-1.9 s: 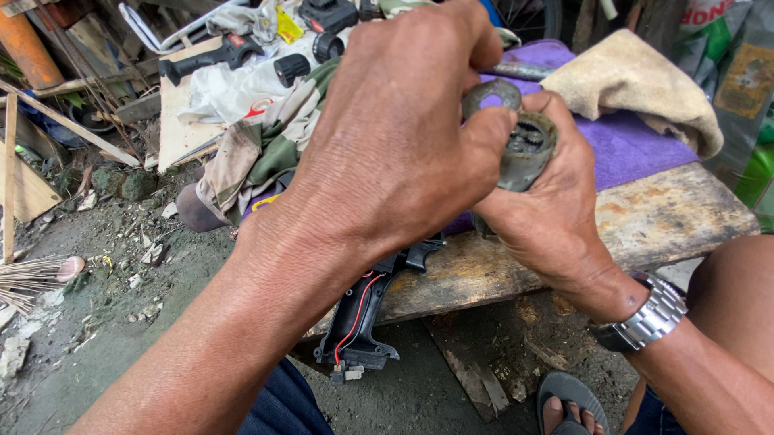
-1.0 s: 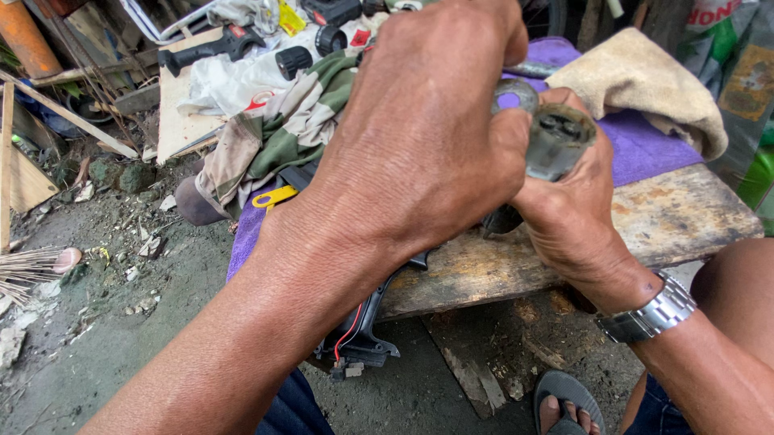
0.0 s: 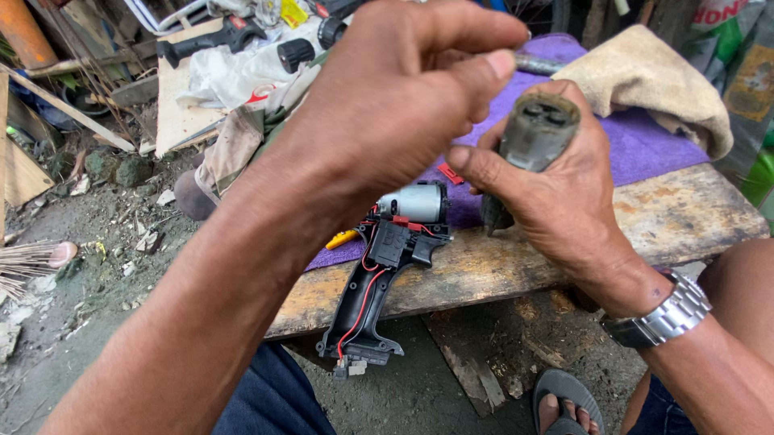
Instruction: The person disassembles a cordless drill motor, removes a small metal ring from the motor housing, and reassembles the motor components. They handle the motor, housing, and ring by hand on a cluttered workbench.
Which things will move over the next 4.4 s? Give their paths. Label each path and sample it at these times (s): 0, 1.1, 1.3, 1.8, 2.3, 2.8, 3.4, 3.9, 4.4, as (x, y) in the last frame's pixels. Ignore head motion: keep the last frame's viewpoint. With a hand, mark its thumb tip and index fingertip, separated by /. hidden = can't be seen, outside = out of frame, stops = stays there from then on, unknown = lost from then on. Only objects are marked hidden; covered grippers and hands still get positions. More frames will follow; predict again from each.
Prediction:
flat metal ring washer: hidden (440, 25) (442, 31) (510, 56) (522, 111) (512, 119) (518, 121) (528, 120) (522, 123)
grey drill gearbox with black chuck: (524, 155) (498, 159) (500, 160) (503, 158) (514, 165) (504, 165) (505, 165) (513, 169) (503, 171)
left hand: (505, 60)/(519, 26) (387, 7)/(460, 31) (387, 6)/(464, 30) (521, 77)/(503, 48) (539, 125)/(534, 66) (474, 102)/(483, 91) (447, 137)/(496, 113) (495, 141)/(505, 120) (504, 126)/(494, 126)
right hand: (461, 159)/(507, 125) (452, 188)/(489, 118) (463, 188)/(496, 120) (470, 185)/(493, 113) (473, 197)/(493, 97) (468, 193)/(493, 125) (468, 198)/(493, 125) (466, 199)/(488, 127) (464, 203)/(494, 135)

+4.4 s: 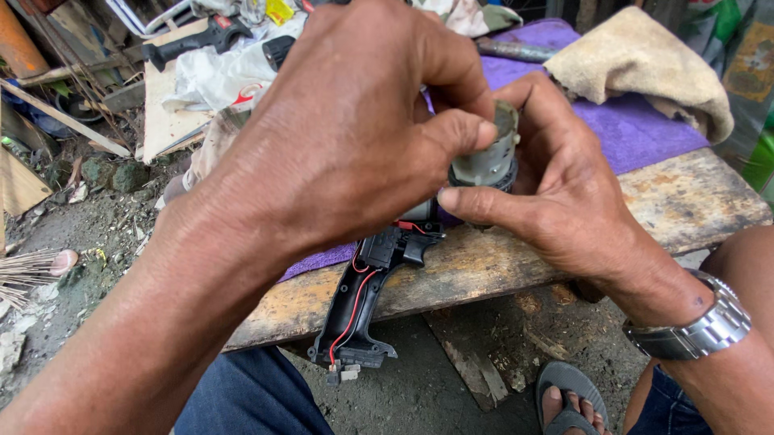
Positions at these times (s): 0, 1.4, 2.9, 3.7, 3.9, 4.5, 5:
flat metal ring washer: (501, 120) (493, 130) (479, 129) (494, 157) stops
left hand: (479, 124)/(470, 124) (468, 160)/(464, 140) (444, 130)/(444, 106) (486, 189)/(476, 117) (488, 189)/(467, 125) (484, 186)/(465, 137) (482, 190)/(467, 148)
right hand: (447, 203)/(475, 132) (443, 217)/(462, 140) (457, 209)/(459, 135) (468, 214)/(492, 149) (468, 216)/(494, 144) (470, 214)/(492, 143) (468, 219)/(487, 147)

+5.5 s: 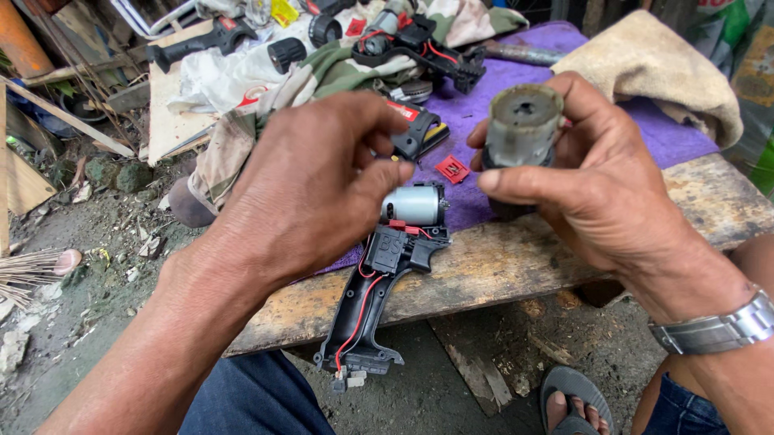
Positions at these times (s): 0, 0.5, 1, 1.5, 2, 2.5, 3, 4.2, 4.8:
flat metal ring washer: (526, 106) (521, 93) hidden hidden hidden (480, 116) (480, 130) hidden (466, 177)
grey drill gearbox with black chuck: (520, 152) (520, 155) (522, 161) (526, 162) (521, 168) (520, 166) (515, 185) (513, 197) (528, 205)
left hand: (410, 170)/(404, 129) (425, 225)/(416, 181) (414, 219)/(396, 194) (415, 222)/(402, 185) (419, 226)/(408, 191) (420, 219)/(413, 187) (425, 240)/(398, 195) (426, 231)/(417, 182) (408, 226)/(421, 174)
right hand: (493, 179)/(510, 116) (499, 167)/(498, 106) (511, 156)/(498, 113) (518, 142)/(500, 117) (503, 152)/(493, 127) (486, 185)/(475, 155) (487, 189)/(474, 168) (488, 188)/(473, 177) (494, 244)/(481, 191)

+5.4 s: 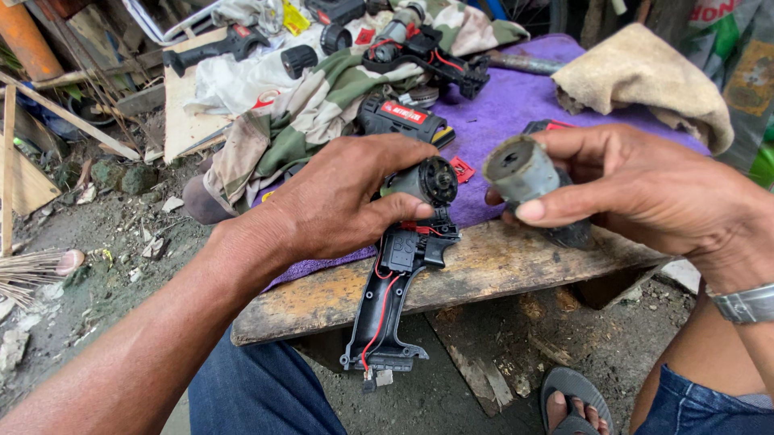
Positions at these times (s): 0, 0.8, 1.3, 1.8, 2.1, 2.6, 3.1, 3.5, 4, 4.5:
flat metal ring washer: (509, 158) (517, 162) (490, 170) (480, 171) (486, 172) hidden hidden hidden (478, 179) (479, 173)
left hand: (427, 211)/(436, 159) (424, 210)/(430, 151) (421, 206)/(433, 157) (428, 208)/(431, 153) (438, 206)/(440, 144) (444, 215)/(446, 168) (442, 221)/(443, 166) (444, 223)/(445, 168) (436, 201)/(436, 168) (434, 199)/(437, 165)
right hand: (524, 217)/(504, 181) (542, 222)/(507, 189) (521, 223)/(498, 188) (513, 224)/(495, 181) (515, 225)/(495, 177) (505, 228)/(494, 176) (505, 232)/(492, 184) (501, 235)/(499, 185) (503, 224)/(502, 188) (513, 216)/(493, 186)

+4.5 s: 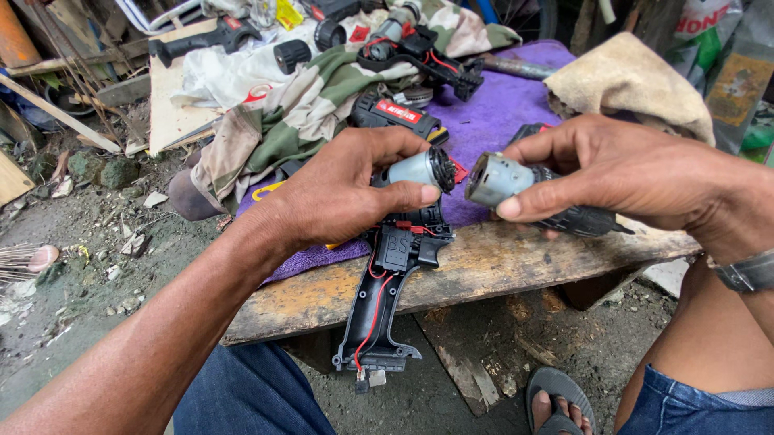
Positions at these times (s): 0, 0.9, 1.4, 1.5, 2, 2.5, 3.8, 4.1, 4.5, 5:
flat metal ring washer: (476, 175) (484, 169) (481, 185) (479, 186) (486, 174) (495, 152) (472, 179) (471, 180) (470, 178) hidden
grey drill gearbox with black chuck: (538, 196) (537, 194) (537, 204) (536, 205) (534, 202) (531, 196) (525, 210) (526, 212) (523, 211) (514, 193)
left hand: (434, 198)/(435, 165) (432, 210)/(438, 162) (429, 231)/(431, 175) (427, 230)/(429, 176) (426, 225)/(424, 174) (426, 221)/(419, 174) (429, 201)/(424, 155) (428, 194)/(419, 155) (429, 188)/(423, 163) (425, 178)/(419, 166)
right hand: (510, 218)/(489, 188) (518, 214)/(499, 191) (518, 234)/(496, 197) (518, 231)/(494, 191) (523, 199)/(492, 191) (529, 170)/(489, 182) (504, 191)/(476, 198) (501, 194)/(476, 201) (491, 196)/(476, 209) (467, 198)/(469, 178)

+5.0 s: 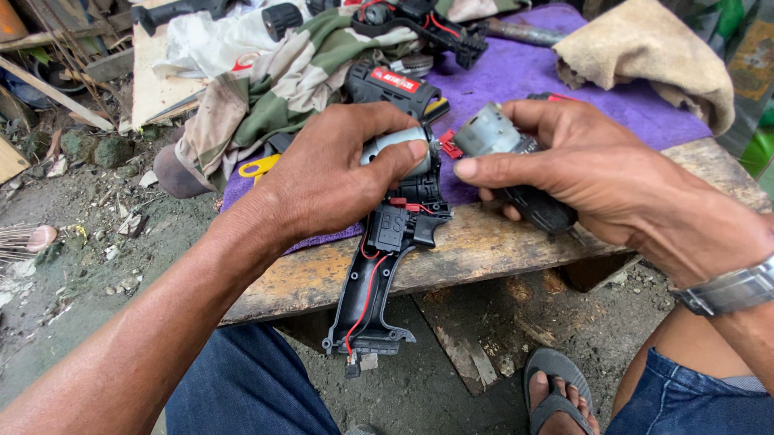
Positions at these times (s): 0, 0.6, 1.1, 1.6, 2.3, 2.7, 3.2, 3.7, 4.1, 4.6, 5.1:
grey drill gearbox with black chuck: (515, 167) (499, 167) (501, 167) (501, 165) (510, 159) (497, 168) (495, 168) (472, 159) (470, 154) (456, 152) (472, 173)
silver cylindrical drill motor: (398, 150) (404, 155) (404, 155) (403, 152) (404, 148) (401, 143) (398, 142) (391, 141) (384, 144) stops
left hand: (418, 151)/(412, 138) (420, 145)/(415, 148) (419, 141)/(413, 150) (422, 136)/(413, 147) (416, 132)/(413, 144) (412, 126)/(409, 139) (408, 122)/(410, 127) (398, 116)/(398, 142) (397, 115)/(394, 150) stops
right hand: (463, 173)/(467, 151) (444, 151)/(465, 144) (443, 171)/(461, 148) (447, 168)/(463, 149) (457, 158)/(468, 131) (446, 192)/(459, 147) (454, 192)/(476, 150) (445, 183)/(469, 127) (453, 176)/(473, 135) (442, 181)/(473, 158) (459, 183)/(474, 124)

